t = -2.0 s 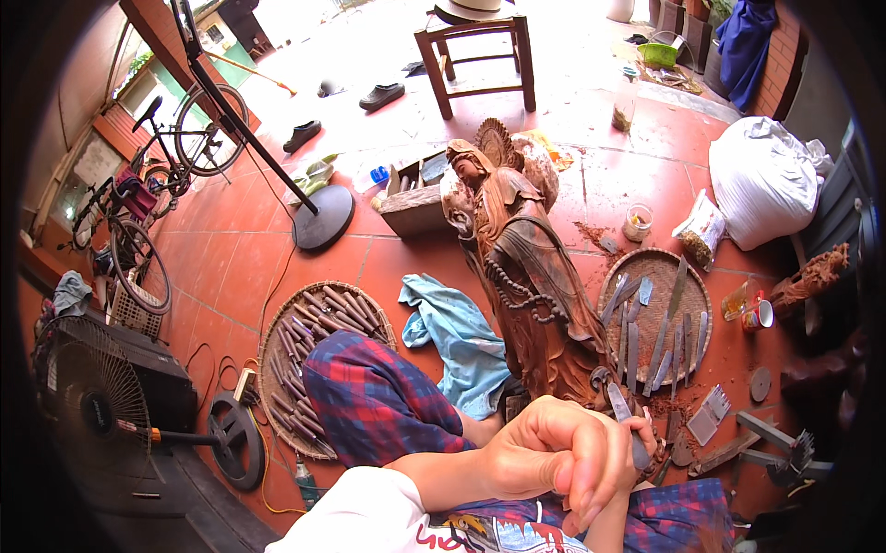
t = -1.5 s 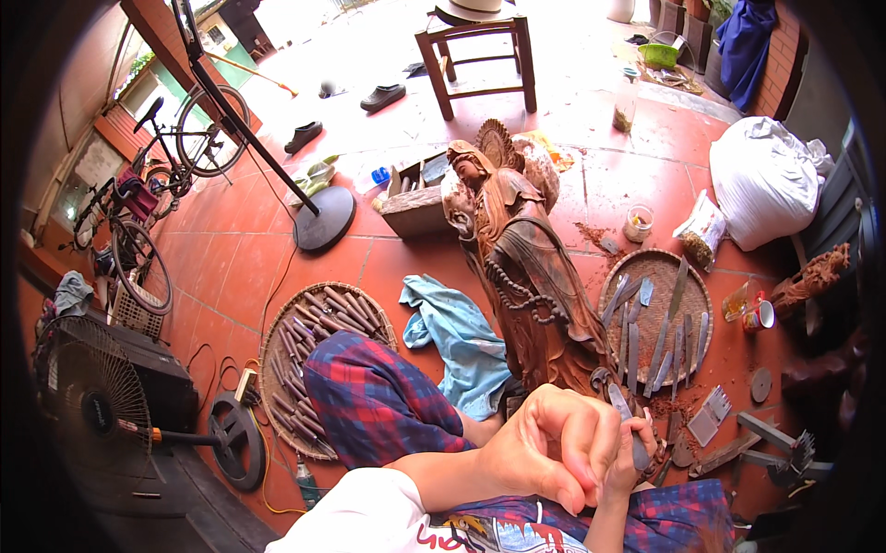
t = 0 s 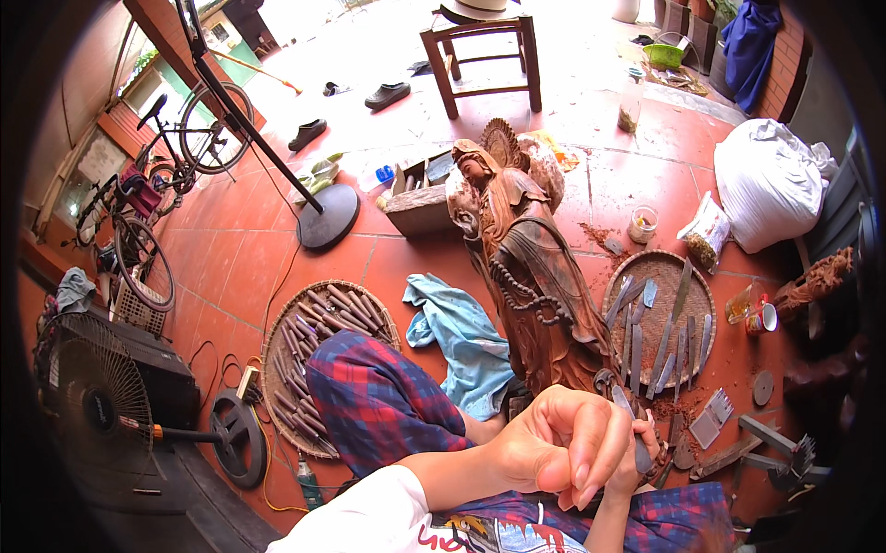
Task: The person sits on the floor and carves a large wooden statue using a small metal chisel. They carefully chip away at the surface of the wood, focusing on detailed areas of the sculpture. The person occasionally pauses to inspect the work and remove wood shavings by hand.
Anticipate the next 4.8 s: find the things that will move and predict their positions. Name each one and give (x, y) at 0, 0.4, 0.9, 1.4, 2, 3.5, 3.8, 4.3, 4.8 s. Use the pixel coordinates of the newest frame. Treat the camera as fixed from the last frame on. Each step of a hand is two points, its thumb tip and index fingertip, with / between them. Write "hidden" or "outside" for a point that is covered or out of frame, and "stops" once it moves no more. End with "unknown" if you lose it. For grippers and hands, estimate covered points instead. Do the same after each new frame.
small metal chisel with gray handle: hidden (634, 432) (635, 433) (626, 415) (625, 427) stops
left hand: (514, 478)/(558, 481) (523, 427)/(545, 471) (592, 439)/(601, 468) (708, 539)/(722, 524) (639, 472)/(649, 454) (611, 470)/(598, 456) (612, 469)/(599, 455) (447, 457)/(578, 468) unknown

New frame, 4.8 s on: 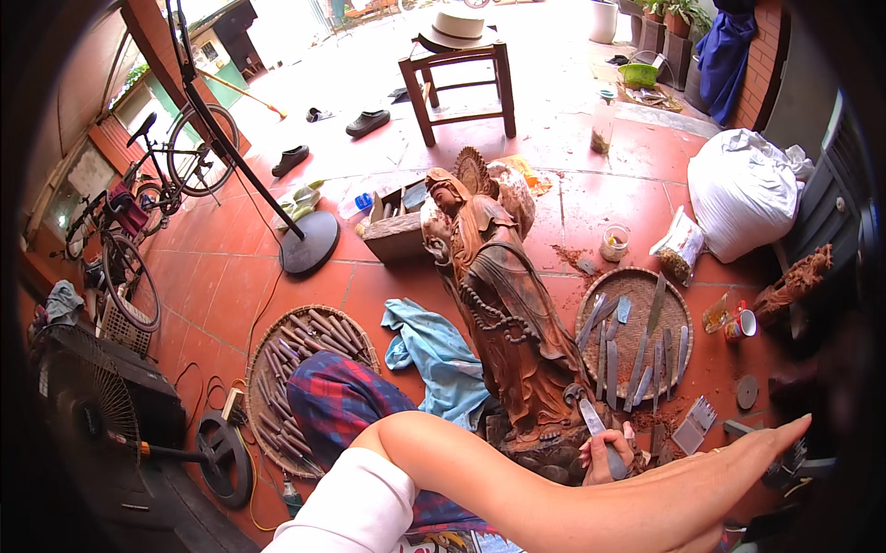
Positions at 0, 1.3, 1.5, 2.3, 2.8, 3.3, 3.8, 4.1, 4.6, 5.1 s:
left hand: (703, 541)/(808, 428) outside outside (545, 523)/(617, 429) (538, 507)/(585, 482) (526, 506)/(509, 484) (543, 490)/(593, 472) (543, 503)/(583, 460) (391, 307)/(398, 281) (302, 379)/(304, 370)

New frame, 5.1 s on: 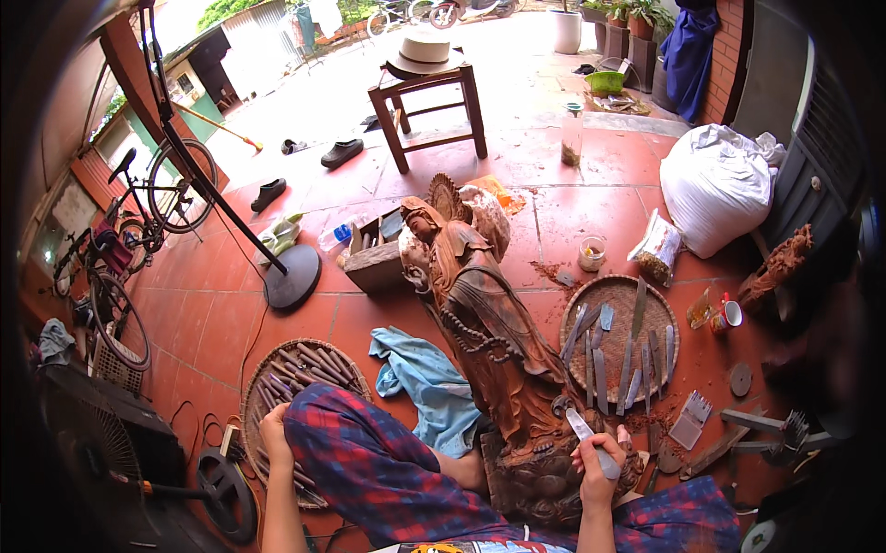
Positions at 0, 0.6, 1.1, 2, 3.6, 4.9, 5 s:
left hand: (296, 412)/(297, 402) (403, 455)/(438, 390) outside/(573, 480) (271, 525)/(548, 466) (268, 543)/(521, 516) (273, 541)/(564, 525) (280, 540)/(551, 525)

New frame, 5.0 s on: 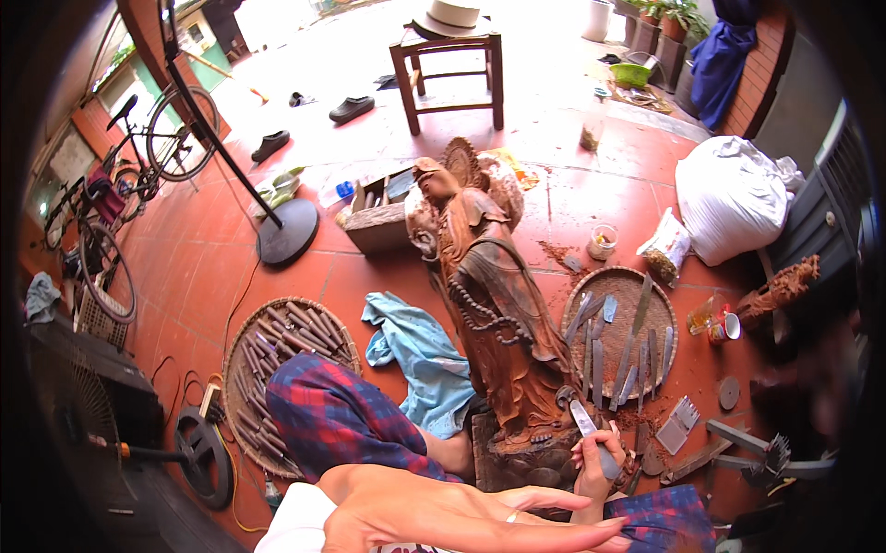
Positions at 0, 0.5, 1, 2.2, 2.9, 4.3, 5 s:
left hand: (274, 546)/(596, 539) outside outside outside outside/(589, 540) outside outside/(580, 536)

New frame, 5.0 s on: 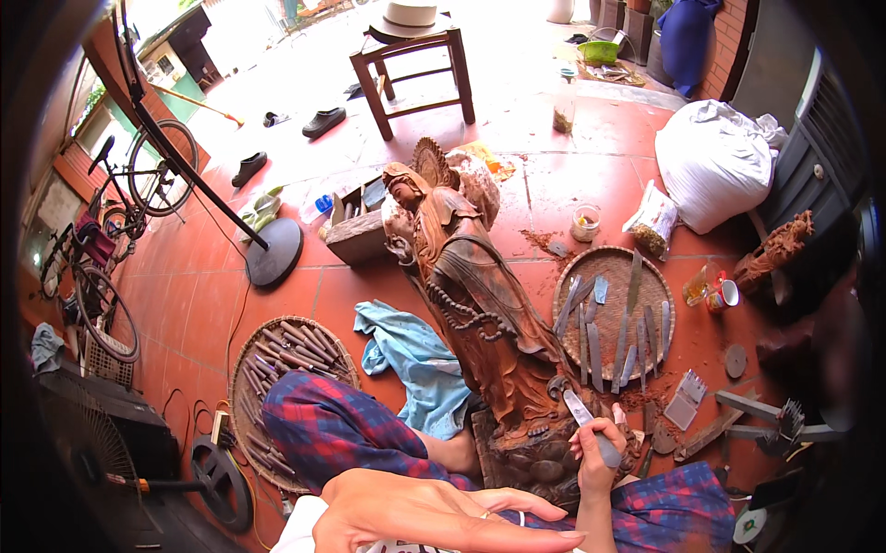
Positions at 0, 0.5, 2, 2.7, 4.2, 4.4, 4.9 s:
left hand: outside/(553, 542) outside outside outside/(551, 545) (526, 527)/(581, 500) outside outside

